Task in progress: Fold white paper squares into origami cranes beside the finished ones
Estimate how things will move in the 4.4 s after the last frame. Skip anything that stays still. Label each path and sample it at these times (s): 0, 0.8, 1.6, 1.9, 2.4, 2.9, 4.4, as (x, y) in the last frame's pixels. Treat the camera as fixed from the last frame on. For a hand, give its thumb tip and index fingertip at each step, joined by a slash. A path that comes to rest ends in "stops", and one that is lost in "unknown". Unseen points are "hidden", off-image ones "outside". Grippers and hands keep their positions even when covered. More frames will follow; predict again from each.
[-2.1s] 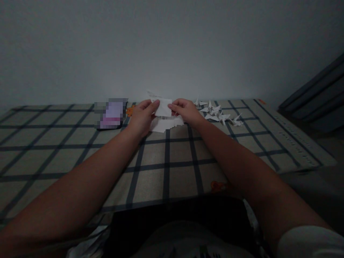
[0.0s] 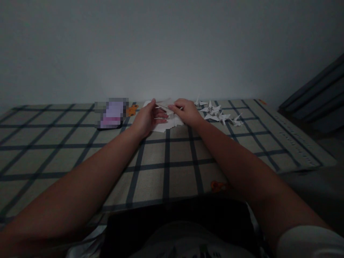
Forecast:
left hand: (156, 96)/(164, 105) (166, 115)/(169, 109) (163, 106)/(163, 108) (162, 105)/(163, 108) (166, 109)/(166, 113) stops
right hand: (168, 106)/(174, 114) (167, 110)/(172, 114) (169, 103)/(166, 104) (169, 105)/(164, 104) (166, 110)/(169, 107) (164, 109)/(167, 108) (166, 108)/(168, 111)

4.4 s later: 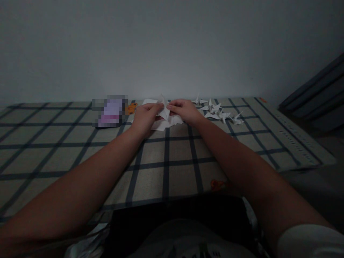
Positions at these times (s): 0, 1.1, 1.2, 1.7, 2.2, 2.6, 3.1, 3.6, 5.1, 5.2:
left hand: (165, 105)/(164, 109) (166, 112)/(156, 96) (167, 112)/(157, 96) (165, 109)/(153, 94) (163, 109)/(149, 92) (163, 111)/(151, 93) (165, 108)/(156, 96) (163, 108)/(150, 93) (168, 107)/(167, 107) (168, 107)/(166, 109)
right hand: (165, 107)/(167, 109) (165, 107)/(168, 108) (165, 107)/(168, 108) (166, 105)/(169, 109) (165, 108)/(168, 112) (165, 107)/(169, 113) (165, 108)/(170, 114) (164, 110)/(169, 116) (165, 109)/(169, 112) (165, 110)/(168, 113)

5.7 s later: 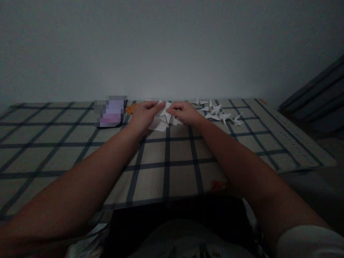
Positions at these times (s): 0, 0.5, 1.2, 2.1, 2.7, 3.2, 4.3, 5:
white folded origami paper: (165, 113) (164, 113) (164, 113) (166, 113) (164, 107) (165, 104) (166, 107) (170, 114)
left hand: (166, 103)/(164, 106) (166, 104)/(164, 108) (165, 102)/(163, 103) (167, 104)/(164, 107) (153, 92)/(161, 101) (158, 94)/(163, 102) (166, 103)/(166, 107) (171, 112)/(168, 116)
right hand: (166, 111)/(170, 115) (166, 112)/(169, 117) (165, 112)/(168, 115) (166, 109)/(167, 113) (167, 103)/(165, 104) (168, 101)/(168, 102) (167, 102)/(169, 105) (165, 105)/(168, 108)

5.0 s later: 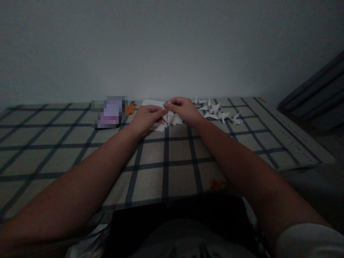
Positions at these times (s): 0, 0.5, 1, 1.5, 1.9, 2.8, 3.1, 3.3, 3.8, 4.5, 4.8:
left hand: (170, 112)/(166, 116) (168, 113)/(165, 116) (169, 116)/(166, 119) (170, 115)/(165, 119) (170, 116)/(167, 119) (171, 117)/(169, 119) (171, 117)/(169, 119) (170, 114)/(167, 118) (159, 98)/(162, 108) (166, 106)/(165, 106) (165, 106)/(164, 108)
right hand: (163, 105)/(166, 108) (168, 100)/(166, 103) (170, 103)/(171, 107) (166, 108)/(171, 110) (171, 103)/(174, 110) (167, 101)/(169, 110) (168, 97)/(169, 108) (169, 99)/(173, 108) (168, 101)/(172, 107) (166, 106)/(168, 110) (164, 106)/(168, 110)

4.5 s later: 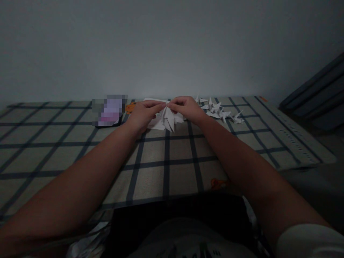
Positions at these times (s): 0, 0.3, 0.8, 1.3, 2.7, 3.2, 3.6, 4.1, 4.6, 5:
white folded origami paper: (168, 117) (168, 117) (168, 117) (168, 116) (169, 115) (172, 111) (172, 111) (167, 106) stops
right hand: (166, 105)/(169, 109) (165, 105)/(169, 108) (165, 105)/(168, 108) (165, 105)/(168, 109) (164, 101)/(170, 106) (169, 95)/(174, 100) (169, 97)/(171, 100) (166, 98)/(166, 95) (166, 99)/(172, 99) (165, 101)/(170, 104)

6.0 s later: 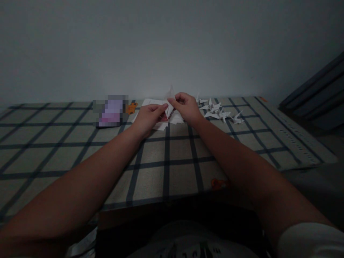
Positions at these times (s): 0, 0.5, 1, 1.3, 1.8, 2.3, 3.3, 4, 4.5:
white folded origami paper: (170, 105) (171, 102) (171, 101) (172, 101) (172, 102) (166, 106) (166, 107) (165, 110) (163, 110)
left hand: (169, 104)/(167, 114) (172, 108)/(171, 113) (172, 109)/(173, 115) (172, 109)/(175, 116) (172, 108)/(174, 116) (165, 103)/(161, 100) (165, 104)/(162, 98) (166, 105)/(164, 104) (165, 104)/(162, 107)
right hand: (167, 98)/(175, 104) (169, 95)/(176, 102) (171, 93)/(177, 101) (171, 95)/(176, 101) (171, 94)/(178, 101) (166, 99)/(169, 102) (167, 103)/(171, 102) (165, 107)/(169, 111) (163, 110)/(168, 113)

